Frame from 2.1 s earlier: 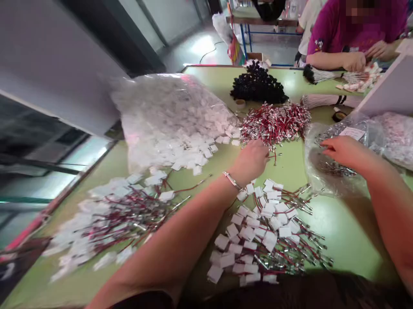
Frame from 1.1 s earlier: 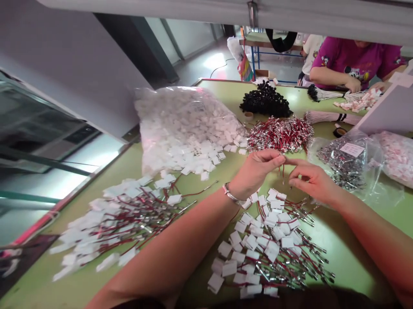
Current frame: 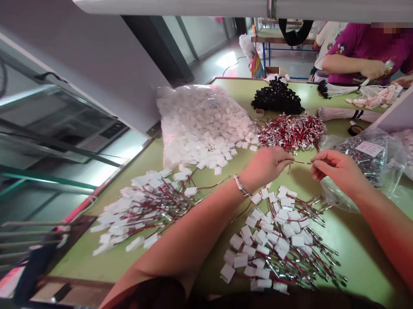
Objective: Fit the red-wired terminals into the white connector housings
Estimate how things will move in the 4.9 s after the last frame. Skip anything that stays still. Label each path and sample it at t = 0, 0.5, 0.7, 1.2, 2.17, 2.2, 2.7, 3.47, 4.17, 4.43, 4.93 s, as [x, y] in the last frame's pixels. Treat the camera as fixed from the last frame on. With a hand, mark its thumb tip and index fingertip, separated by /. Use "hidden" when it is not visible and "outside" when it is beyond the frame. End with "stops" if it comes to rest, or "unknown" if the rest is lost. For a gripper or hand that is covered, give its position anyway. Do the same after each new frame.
red wire with metal terminal: [301, 162] [298, 169] [304, 169] [304, 162] [304, 166] [304, 166] [305, 175] [303, 173] hidden hidden hidden
white connector housing: hidden hidden hidden [253, 150] [292, 165] [292, 165] [296, 168] [297, 171] hidden hidden hidden
left hand: [294, 162]/[295, 165] [292, 156]/[292, 160] [273, 141]/[276, 152] [254, 149]/[255, 148] [291, 163]/[292, 162] [290, 163]/[292, 162] [296, 167]/[296, 164] [299, 170]/[295, 170] [288, 160]/[289, 159] [287, 160]/[286, 163] [289, 159]/[291, 161]
right hand: [313, 163]/[313, 164] [299, 172]/[292, 170] [303, 173]/[296, 173] [311, 166]/[308, 171] [311, 168]/[307, 172] [311, 169]/[307, 172] [309, 175]/[310, 183] [302, 175]/[305, 186] [344, 162]/[345, 167] [342, 179]/[347, 181] [339, 166]/[338, 170]

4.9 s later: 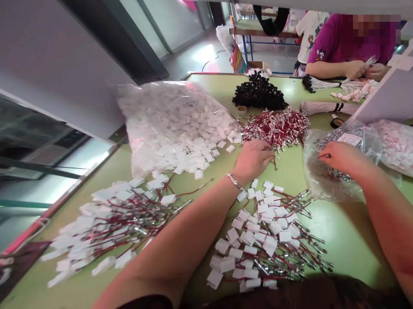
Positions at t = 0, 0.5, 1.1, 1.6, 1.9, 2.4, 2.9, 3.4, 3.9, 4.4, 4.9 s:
red wire with metal terminal: [274, 160] [276, 160] [285, 161] [286, 169] [286, 170] [286, 167] [292, 161] [290, 159] [284, 168] [286, 167] [287, 173]
small metal sleeve: [325, 156] [302, 160] [289, 161] [289, 169] hidden hidden hidden hidden hidden hidden hidden
white connector housing: hidden hidden hidden hidden hidden hidden hidden hidden [274, 157] [278, 159] [281, 168]
left hand: [274, 156]/[275, 158] [274, 154]/[277, 163] [281, 163]/[282, 173] [279, 170]/[279, 174] [286, 173]/[280, 175] [283, 165]/[282, 167] [230, 149]/[233, 148] [237, 151]/[242, 152] [272, 154]/[272, 154] [275, 158]/[276, 157] [284, 168]/[280, 167]
right hand: [322, 159]/[322, 163] [301, 162]/[303, 164] [290, 162]/[289, 161] [288, 170]/[293, 174] [287, 173]/[291, 178] [295, 169]/[287, 171] [294, 163]/[294, 168] [294, 165]/[292, 168] [288, 171]/[291, 180] [290, 172]/[295, 181] [288, 174]/[294, 183]

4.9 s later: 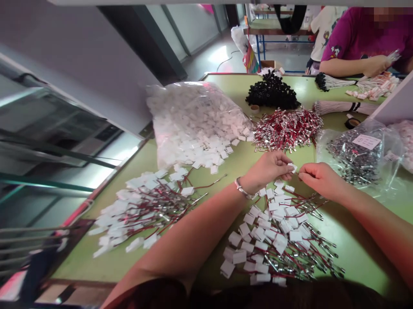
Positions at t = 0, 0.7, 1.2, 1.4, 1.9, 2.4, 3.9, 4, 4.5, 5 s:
red wire with metal terminal: [298, 173] [297, 174] [297, 172] [297, 170] [292, 209] hidden hidden hidden hidden hidden
white connector housing: [292, 167] [292, 171] [292, 170] [292, 169] [283, 205] hidden hidden hidden hidden hidden
red wire with metal terminal: hidden hidden hidden hidden hidden [286, 167] [297, 169] [298, 171] [300, 173] [298, 162]
small metal sleeve: hidden hidden hidden hidden hidden hidden [301, 169] [302, 171] [303, 174] [308, 163]
left hand: [295, 168]/[291, 167] [295, 173]/[289, 169] [296, 171]/[289, 169] [299, 169]/[291, 168] [274, 163]/[261, 167] [282, 165]/[285, 170] [295, 167]/[294, 173] [294, 172]/[294, 175] [291, 173]/[293, 176] [291, 161]/[292, 164]
right hand: [300, 174]/[305, 183] [298, 179]/[302, 187] [298, 175]/[301, 183] [298, 173]/[301, 180] [287, 211]/[289, 220] [332, 171]/[332, 170] [301, 169]/[303, 175] [302, 172]/[307, 179] [301, 174]/[307, 181] [309, 162]/[311, 169]

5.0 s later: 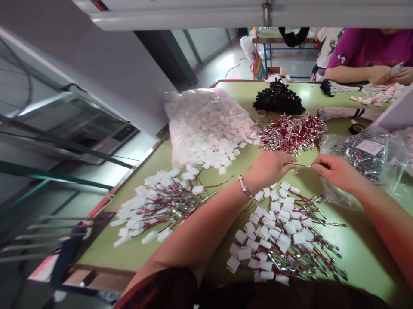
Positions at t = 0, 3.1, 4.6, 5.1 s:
red wire with metal terminal: [302, 166] [300, 174] [298, 173] [297, 178]
right hand: [312, 166]/[314, 173] [308, 177]/[301, 176] [301, 176]/[302, 185] [296, 182]/[300, 189]

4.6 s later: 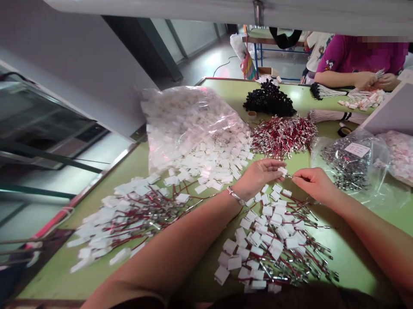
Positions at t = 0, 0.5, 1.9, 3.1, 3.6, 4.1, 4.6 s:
red wire with metal terminal: hidden hidden [272, 166] [287, 173] [288, 179] [288, 173] [294, 174]
left hand: [284, 174]/[286, 167] [287, 183]/[285, 179] [274, 159]/[275, 163] [287, 175]/[287, 183] [284, 180]/[284, 182] [283, 175]/[286, 180] [251, 159]/[251, 160]
right hand: [293, 179]/[295, 188] [288, 185]/[292, 193] [326, 172]/[326, 171] [294, 174]/[292, 178] [294, 180]/[298, 188] [296, 181]/[284, 176] [295, 176]/[290, 179]

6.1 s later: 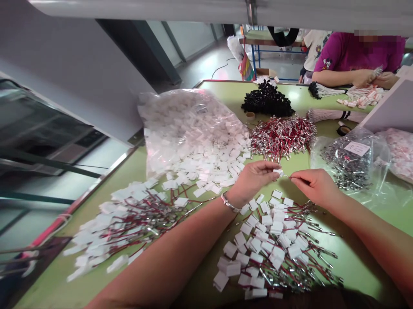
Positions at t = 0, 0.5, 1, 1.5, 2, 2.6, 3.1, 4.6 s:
red wire with metal terminal: [289, 178] [289, 178] [289, 177] [287, 197] hidden hidden hidden hidden
white connector housing: [278, 173] [280, 174] [284, 175] [277, 194] hidden hidden hidden hidden
red wire with metal terminal: hidden hidden hidden hidden hidden [277, 162] [287, 172] [295, 172]
small metal sleeve: hidden hidden hidden hidden hidden [301, 167] [291, 172] hidden
left hand: [280, 175]/[280, 168] [280, 174]/[279, 170] [286, 177]/[287, 177] [255, 158]/[255, 156] [260, 160]/[263, 160] [277, 162]/[280, 163] [287, 173]/[286, 181] [251, 159]/[252, 158]
right hand: [292, 180]/[288, 185] [293, 182]/[291, 188] [291, 179]/[292, 187] [285, 194]/[286, 200] [329, 165]/[330, 167] [304, 170]/[300, 170] [292, 175]/[289, 176] [299, 174]/[296, 177]

